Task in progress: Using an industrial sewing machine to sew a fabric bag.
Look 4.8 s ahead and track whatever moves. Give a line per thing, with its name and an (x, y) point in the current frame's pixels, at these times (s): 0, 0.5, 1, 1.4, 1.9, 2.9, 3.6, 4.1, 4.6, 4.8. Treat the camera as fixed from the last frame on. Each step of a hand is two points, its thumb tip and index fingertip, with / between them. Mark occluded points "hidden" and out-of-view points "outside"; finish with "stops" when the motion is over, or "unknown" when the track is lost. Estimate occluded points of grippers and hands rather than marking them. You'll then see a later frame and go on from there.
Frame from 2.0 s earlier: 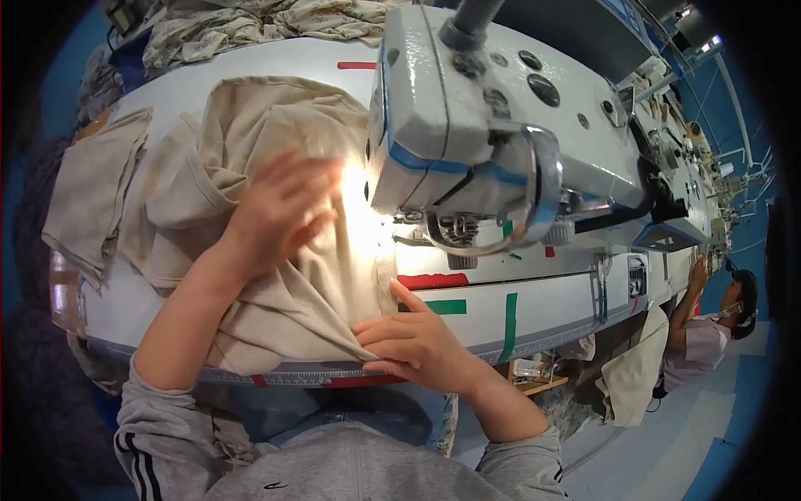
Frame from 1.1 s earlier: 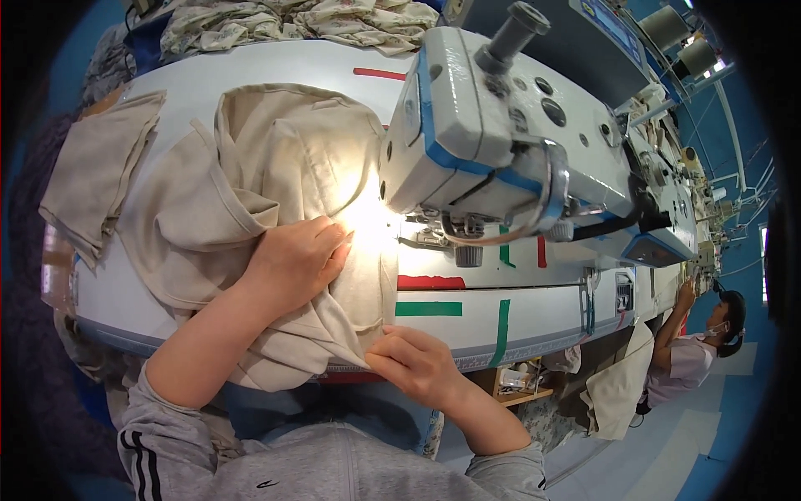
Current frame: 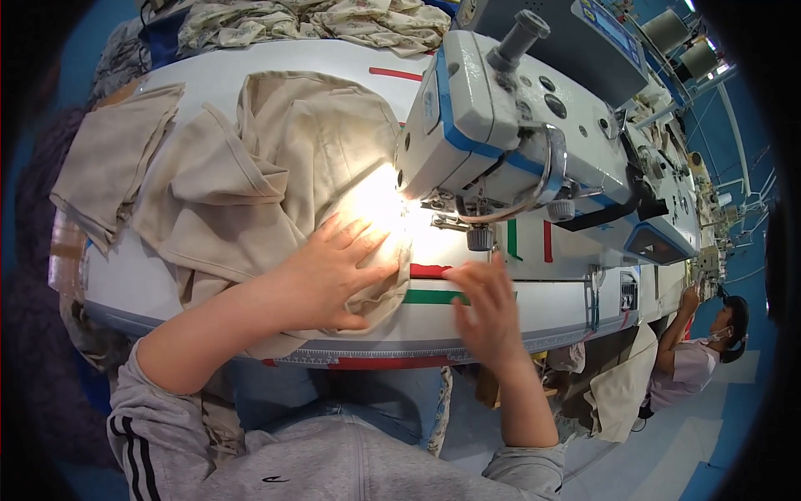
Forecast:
beige fabric bag: (282, 207) (294, 212) (293, 208) (296, 203) (293, 192) (287, 170) (290, 149) (256, 155) (219, 187) (177, 258)
metal swing-arm seam guide: (496, 261) (491, 299) stops
left hand: (361, 316)/(393, 261) (377, 255)/(394, 237) (381, 291)/(409, 246) (382, 282)/(407, 244) (376, 285)/(398, 252) (381, 266)/(397, 237) (376, 240)/(394, 219) (338, 179)/(348, 170) (117, 229)/(113, 218) (140, 335)/(137, 305)
right hand: (459, 301)/(449, 273) (400, 344)/(392, 334) (403, 339)/(392, 329) (406, 329)/(395, 317) (406, 313)/(392, 300) (407, 282)/(395, 268) (462, 190)/(463, 185) (462, 224)/(464, 222) (313, 278)/(299, 253) (275, 342)/(251, 321)

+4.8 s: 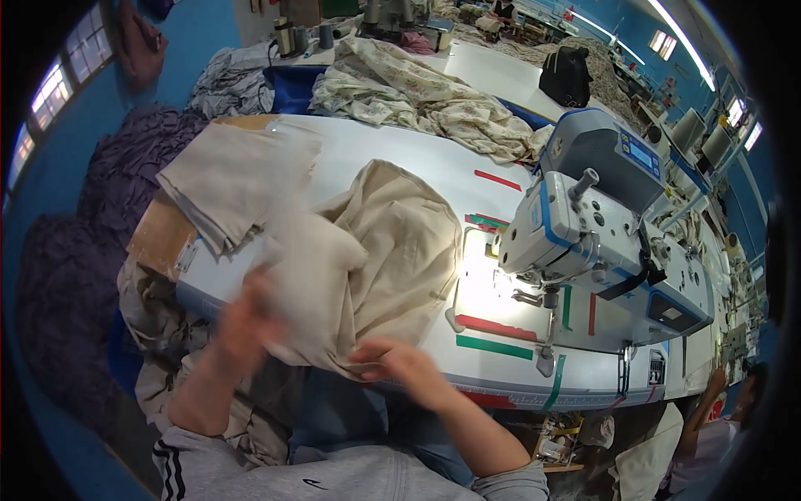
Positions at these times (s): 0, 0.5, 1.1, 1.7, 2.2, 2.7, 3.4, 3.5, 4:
beige fabric bag: (357, 269) (360, 385) (350, 410) (440, 349) (450, 334) (452, 318) (443, 311) stops
left hand: (274, 320)/(280, 296) (390, 350)/(384, 314) (241, 338)/(236, 309) (443, 282)/(436, 274) (463, 285)/(452, 266) (466, 285)/(455, 268) (458, 335)/(479, 305) (459, 335)/(480, 305) (463, 326)/(482, 294)
right hand: (384, 358)/(360, 342) (434, 483)/(405, 476) (482, 372)/(481, 363) (504, 341)/(493, 324) (503, 360)/(502, 355) (487, 345)/(472, 321) (482, 346)/(477, 326) (484, 347)/(479, 327) (487, 327)/(480, 310)

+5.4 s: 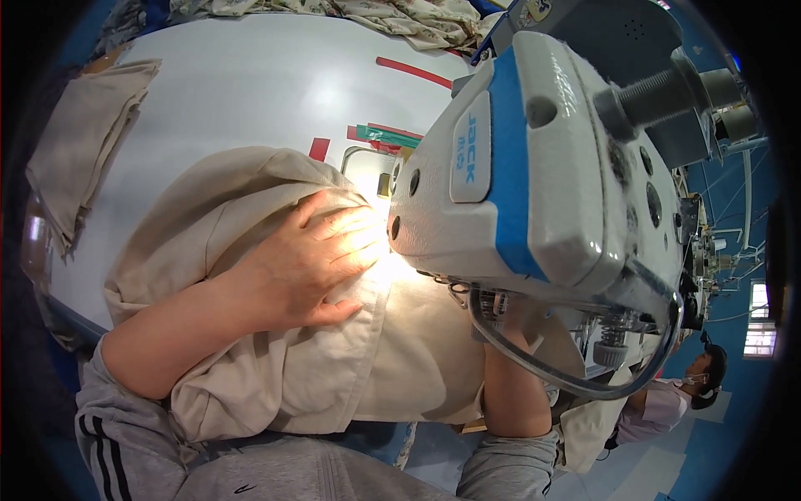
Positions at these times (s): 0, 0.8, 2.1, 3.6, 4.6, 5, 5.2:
beige fabric bag: (313, 301) (331, 339) (335, 297) (319, 223) (281, 177) (281, 191) (286, 192)
left hand: (355, 303)/(380, 251) (359, 352)/(381, 284) (381, 161)/(369, 152) (392, 94)/(371, 83) (371, 265)/(366, 264) (346, 316)/(356, 304) (351, 324)/(375, 302)
right hand: (440, 273)/(447, 251) (386, 422)/(385, 415) (373, 392)/(361, 382) (388, 318)/(365, 298) (400, 273)/(396, 270) (402, 298)/(391, 281) (393, 305)/(382, 285)

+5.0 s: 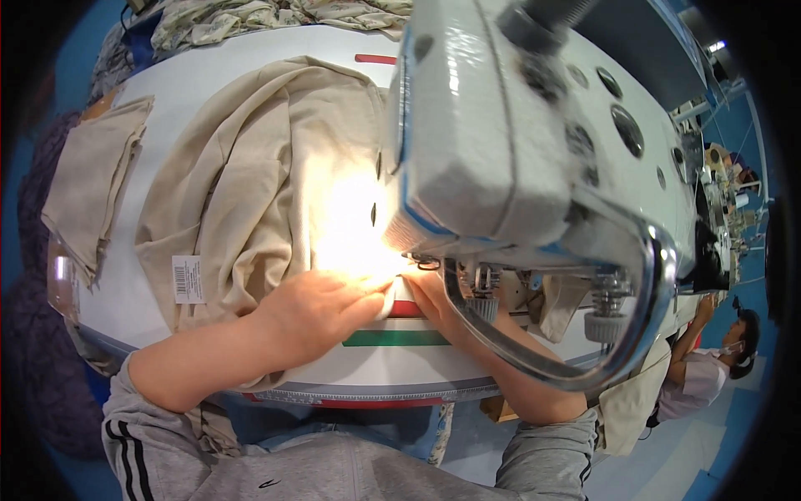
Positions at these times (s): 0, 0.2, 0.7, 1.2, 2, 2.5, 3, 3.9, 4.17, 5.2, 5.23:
beige fabric bag: (282, 200) (288, 202) (286, 192) (281, 186) (280, 225) (203, 335) (86, 351) (72, 370) stops
beige fabric bag: hidden hidden hidden hidden hidden hidden (181, 398) (168, 435) (145, 486) (155, 237) (156, 237)
left hand: (359, 312)/(368, 300) (364, 320)/(385, 296) (357, 293)/(383, 262) (361, 286)/(381, 260) (360, 370)/(369, 298) (182, 381)/(173, 358) (69, 388)/(68, 388) (147, 459)/(142, 453) unknown
right hand: (419, 290)/(406, 275) (410, 299)/(396, 279) (411, 281)/(392, 253) (441, 266)/(433, 236) (492, 264)/(494, 238) (363, 428)/(352, 424) (376, 383)/(365, 379) (276, 418)/(228, 375) (205, 413)/(185, 400) (271, 265)/(267, 252) (274, 265)/(269, 253)

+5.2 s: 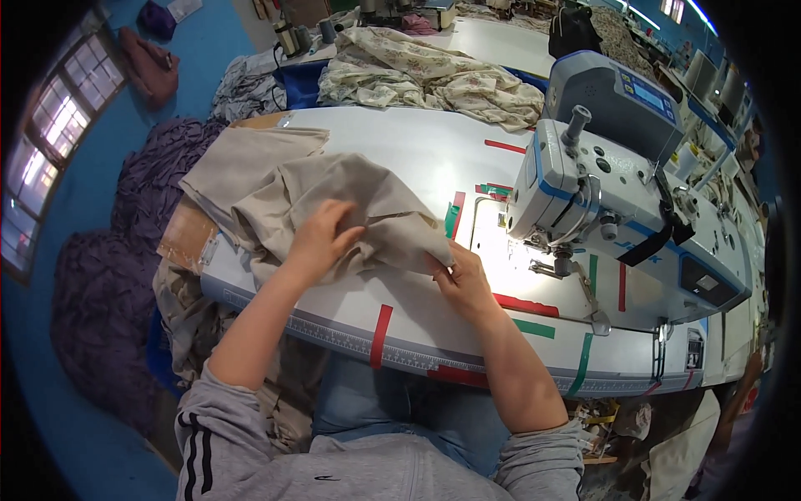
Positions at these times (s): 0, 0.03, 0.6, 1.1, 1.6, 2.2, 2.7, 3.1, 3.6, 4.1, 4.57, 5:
beige fabric bag: (338, 219) (340, 219) (345, 256) (333, 357) (326, 343) (393, 396) (344, 326) (375, 283) (340, 275) (363, 312) (361, 306) (286, 270)
left hand: (362, 233)/(349, 190) (357, 231)/(341, 187) (317, 230)/(320, 233) (415, 497)/(430, 499) (232, 242)/(277, 236) (315, 390)/(378, 376) (273, 323)/(240, 277) (326, 305)/(323, 278) (195, 265)/(190, 235) (269, 310)/(270, 286) (275, 360)/(273, 353) (124, 293)/(128, 273)
right hand: (425, 260)/(423, 251) (427, 261)/(425, 252) (414, 321)/(407, 310) (344, 323)/(336, 306) (376, 443)/(365, 418) (364, 389)/(367, 354) (373, 249)/(353, 255) (398, 317)/(361, 245) (484, 242)/(487, 227) (411, 358)/(418, 338) (355, 266)/(366, 232) (405, 222)/(398, 209)

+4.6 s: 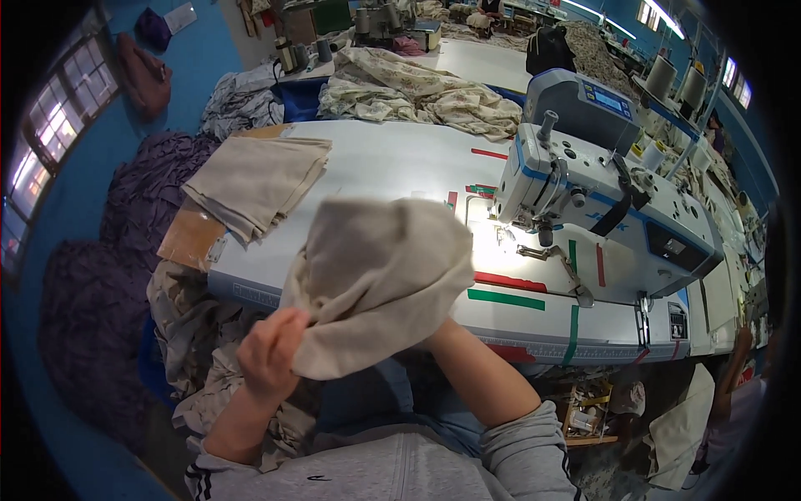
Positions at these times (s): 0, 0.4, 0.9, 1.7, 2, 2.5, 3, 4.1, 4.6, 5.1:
beige fabric bag: (376, 282) (302, 257) (350, 235) (338, 221) (269, 219) (393, 309) (251, 292) (438, 295) (433, 267) (422, 249)
left hand: (298, 333)/(302, 318) (134, 280)/(138, 261) (263, 310)/(272, 282) (323, 119)/(358, 100) (232, 74)/(244, 68) (401, 203)/(413, 201) (199, 152)/(221, 136) (476, 213)/(481, 199) (488, 315)/(493, 282) (446, 309)/(482, 281)
right hand: (367, 250)/(373, 223) (406, 215)/(398, 207) (435, 201)/(415, 197) (376, 269)/(387, 237) (264, 361)/(240, 338) (403, 407)/(386, 377) (315, 410)/(281, 395) (507, 295)/(501, 278) (518, 282)/(525, 262) (527, 279)/(529, 271)

